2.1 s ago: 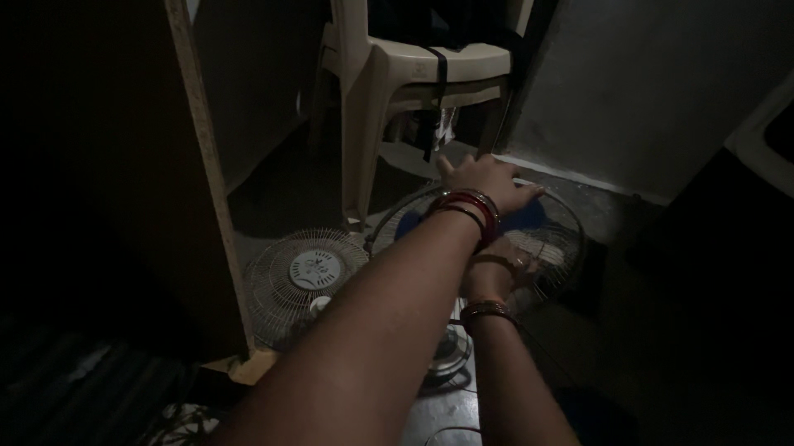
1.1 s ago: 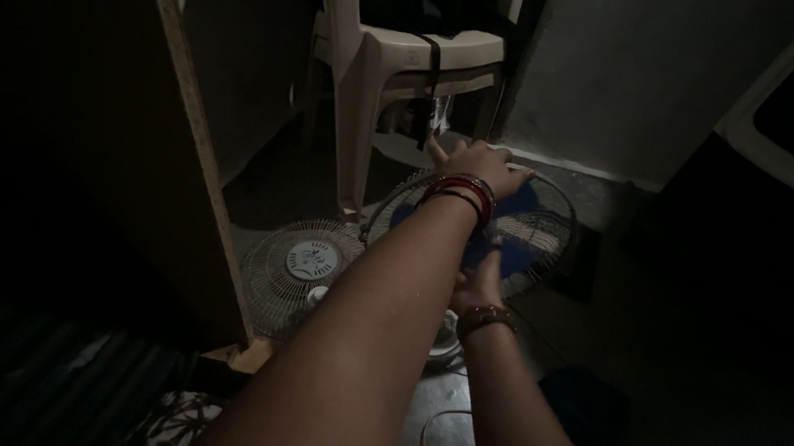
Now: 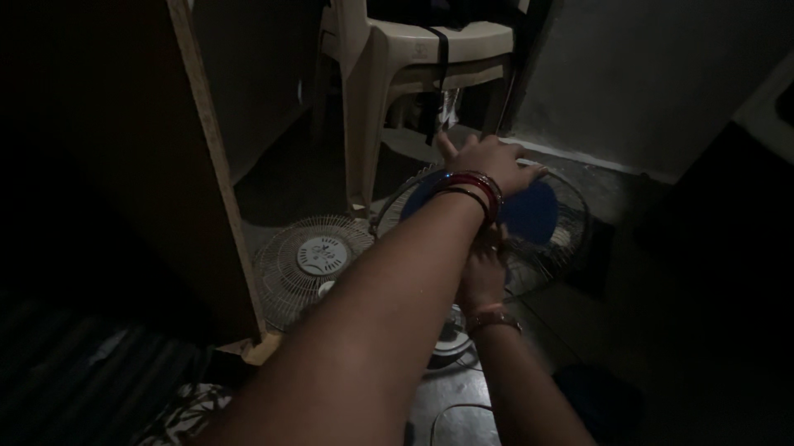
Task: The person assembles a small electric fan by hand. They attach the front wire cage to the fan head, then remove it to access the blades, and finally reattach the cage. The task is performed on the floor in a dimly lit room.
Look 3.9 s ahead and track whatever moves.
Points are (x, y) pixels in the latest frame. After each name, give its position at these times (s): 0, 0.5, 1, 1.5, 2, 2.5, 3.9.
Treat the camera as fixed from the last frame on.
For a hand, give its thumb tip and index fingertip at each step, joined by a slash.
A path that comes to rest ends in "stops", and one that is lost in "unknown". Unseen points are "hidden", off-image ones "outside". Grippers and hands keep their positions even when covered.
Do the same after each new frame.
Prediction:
blue plastic fan blade: (486, 223) (482, 228) (498, 229) (490, 229) (493, 238) (489, 231) (494, 224)
right hand: (445, 249)/(464, 215) (497, 241)/(453, 244) (480, 212)/(462, 220) (451, 247)/(500, 244) (462, 246)/(510, 245) (499, 244)/(475, 259) (455, 244)/(506, 233)

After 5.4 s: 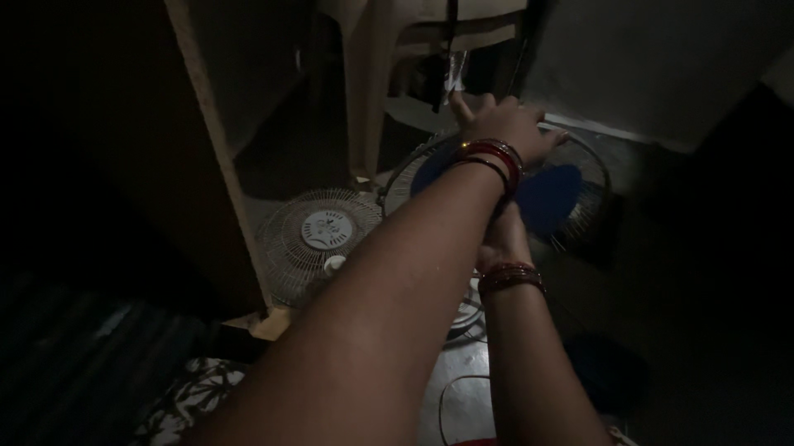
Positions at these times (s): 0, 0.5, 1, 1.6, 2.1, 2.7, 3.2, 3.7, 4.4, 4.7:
blue plastic fan blade: (509, 195) (510, 189) (510, 198) (512, 201) (508, 200) (520, 217) (513, 257) (514, 255) (503, 272) (502, 273)
left hand: (564, 131)/(538, 115) (566, 130)/(538, 116) (565, 130)/(539, 116) (562, 134)/(536, 118) (563, 133)/(537, 118) (565, 136)/(538, 121) (562, 134)/(534, 116) (525, 156)/(531, 99) (520, 145)/(517, 88) (511, 201)/(512, 157)
right hand: (513, 195)/(475, 199) (498, 180)/(499, 199) (481, 214)/(505, 206) (467, 204)/(507, 221) (472, 197)/(501, 217) (512, 186)/(488, 182) (496, 240)/(511, 250) (531, 242)/(513, 250) (518, 260)/(501, 268) (516, 260)/(499, 268)

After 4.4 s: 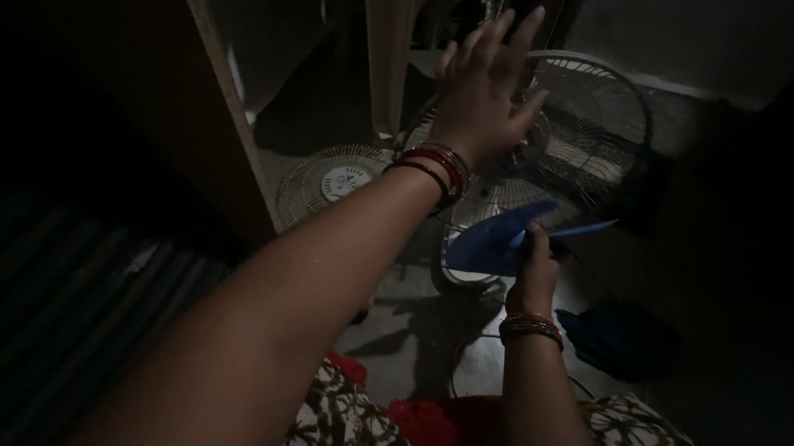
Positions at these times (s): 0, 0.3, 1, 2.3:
blue plastic fan blade: (519, 238) (518, 239) (523, 220) (496, 241)
left hand: (542, 94)/(537, 23) (527, 159)/(528, 107) (471, 212)/(468, 211) (474, 227)/(482, 218)
right hand: (536, 225)/(517, 234) (533, 226)/(516, 234) (577, 249)/(586, 248) (589, 183)/(580, 190)

